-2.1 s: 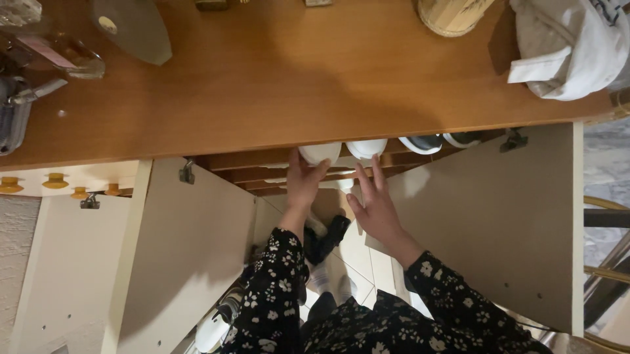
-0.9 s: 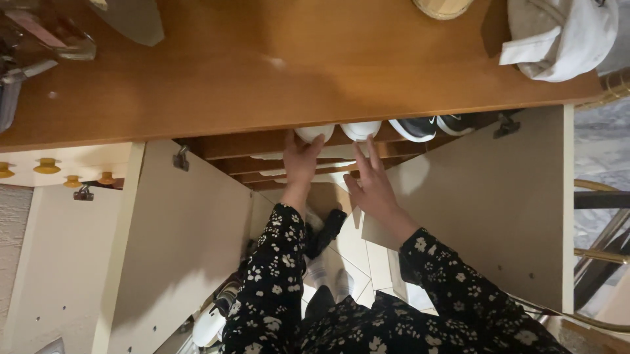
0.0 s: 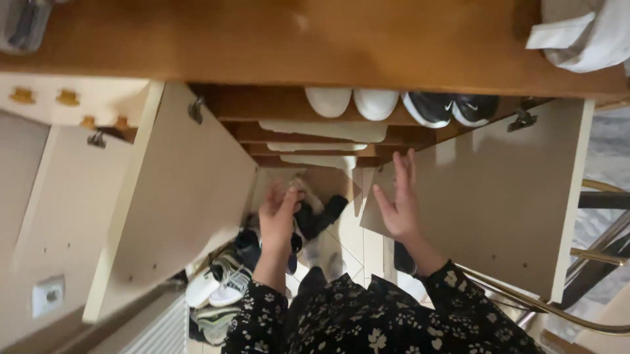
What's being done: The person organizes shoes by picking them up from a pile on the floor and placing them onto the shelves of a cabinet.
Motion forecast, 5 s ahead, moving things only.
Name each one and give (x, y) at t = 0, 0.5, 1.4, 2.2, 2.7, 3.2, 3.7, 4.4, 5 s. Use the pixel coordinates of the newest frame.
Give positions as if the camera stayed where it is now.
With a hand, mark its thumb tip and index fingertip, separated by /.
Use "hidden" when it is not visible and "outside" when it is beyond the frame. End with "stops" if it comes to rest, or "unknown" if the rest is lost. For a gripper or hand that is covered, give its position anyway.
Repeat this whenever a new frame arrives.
left hand: (294, 187)/(283, 182) (254, 261)/(242, 249) outside outside outside outside outside outside (252, 323)/(256, 311)
right hand: (378, 187)/(397, 153) (372, 243)/(387, 206) (392, 330)/(409, 296) outside (385, 313)/(389, 282) (347, 296)/(344, 266) (313, 316)/(307, 289) (302, 328)/(296, 301) (309, 279)/(306, 259)

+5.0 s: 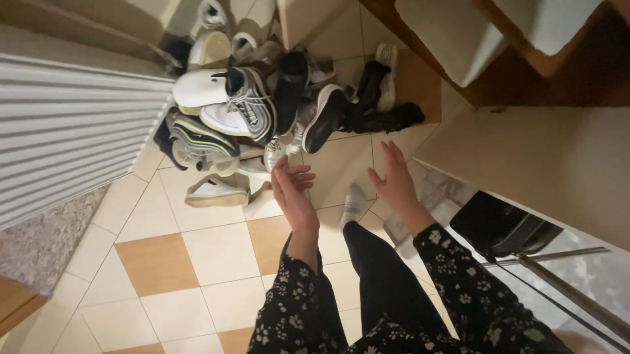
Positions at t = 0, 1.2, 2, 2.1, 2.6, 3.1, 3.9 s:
black leather lace-up shoe: (389, 119) (389, 124) (402, 175) (410, 187) (491, 259) outside outside
left hand: (275, 171)/(286, 159) (324, 138)/(327, 132) (381, 200)/(360, 168) (389, 216)/(366, 179) (461, 347)/(435, 271) outside outside
right hand: (369, 170)/(383, 143) (385, 126)/(398, 119) (414, 178)/(423, 176) (420, 192)/(431, 188) (540, 294)/(553, 268) outside outside

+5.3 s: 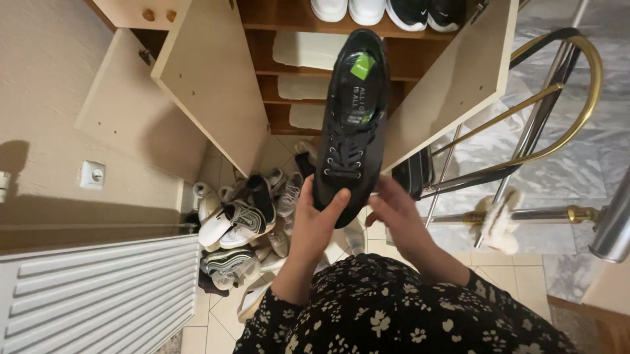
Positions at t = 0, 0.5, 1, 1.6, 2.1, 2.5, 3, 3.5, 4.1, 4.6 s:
black leather lace-up shoe: (353, 128) (345, 120) (323, 96) (305, 37) (301, 23) (303, 22) (301, 21) (296, 14) (293, 10) (295, 15)
left hand: (348, 191)/(331, 175) (337, 181)/(325, 168) (324, 150)/(313, 145) (310, 56)/(300, 69) (305, 31)/(298, 46) (304, 22)/(290, 48) (300, 24)/(292, 45) (288, 11)/(282, 38) (283, 8)/(280, 22) (286, 7)/(281, 18)
right hand: (372, 198)/(367, 178) (345, 207)/(351, 179) (331, 174)/(337, 149) (318, 83)/(323, 66) (310, 58)/(313, 49) (309, 53)/(312, 47) (304, 49)/(308, 44) (296, 34)/(302, 34) (296, 24)/(302, 31) (307, 33)/(306, 36)

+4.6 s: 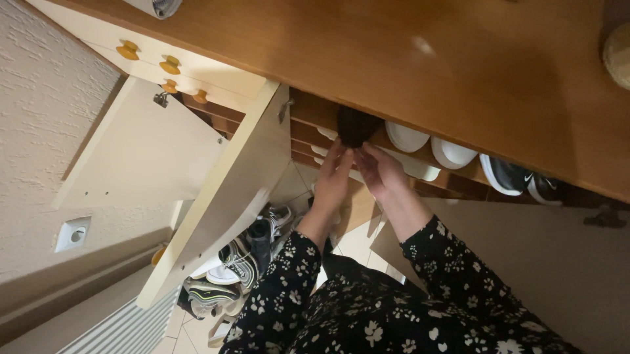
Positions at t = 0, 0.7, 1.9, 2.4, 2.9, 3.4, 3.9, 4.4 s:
left hand: (349, 150)/(338, 140) (355, 138)/(340, 130) (343, 182)/(346, 175) (304, 251)/(312, 238) (290, 298)/(298, 285) (292, 285)/(295, 276) (313, 281)/(310, 275) (305, 261)/(303, 256)
right hand: (365, 144)/(362, 144) (369, 141)/(367, 141) (367, 171)/(364, 171) (370, 215)/(371, 209) (364, 287)/(367, 272) (344, 269)/(349, 257) (337, 252)/(340, 250) (315, 225)/(317, 224)

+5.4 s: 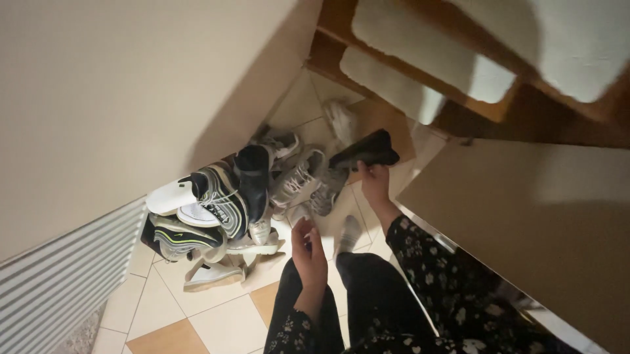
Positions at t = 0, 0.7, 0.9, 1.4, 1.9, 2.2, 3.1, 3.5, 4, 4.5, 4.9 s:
black leather lace-up shoe: (365, 152) (505, 342) outside hidden hidden hidden hidden hidden hidden hidden hidden
left hand: (316, 230)/(307, 219) outside/(378, 316) outside unknown
right hand: (359, 161)/(368, 178) (544, 349)/(530, 318) outside unknown

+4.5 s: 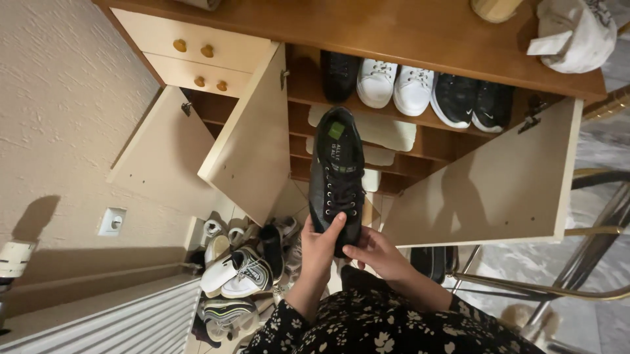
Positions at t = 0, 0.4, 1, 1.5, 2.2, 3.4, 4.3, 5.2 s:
black leather lace-up shoe: (337, 180) (325, 142) (314, 94) (310, 80) (303, 79) (303, 82) (302, 79) (301, 76)
left hand: (348, 211)/(335, 213) (337, 165)/(325, 172) (327, 104)/(311, 121) (318, 68)/(297, 88) (309, 67)/(290, 89) (310, 96)/(287, 85) (309, 90)/(289, 86) (284, 167)/(277, 163)
right hand: (341, 248)/(343, 241) (334, 204)/(337, 198) (320, 134)/(324, 135) (317, 109)/(319, 114) (311, 102)/(312, 106) (330, 122)/(328, 96) (326, 122)/(327, 95) (336, 160)/(341, 128)

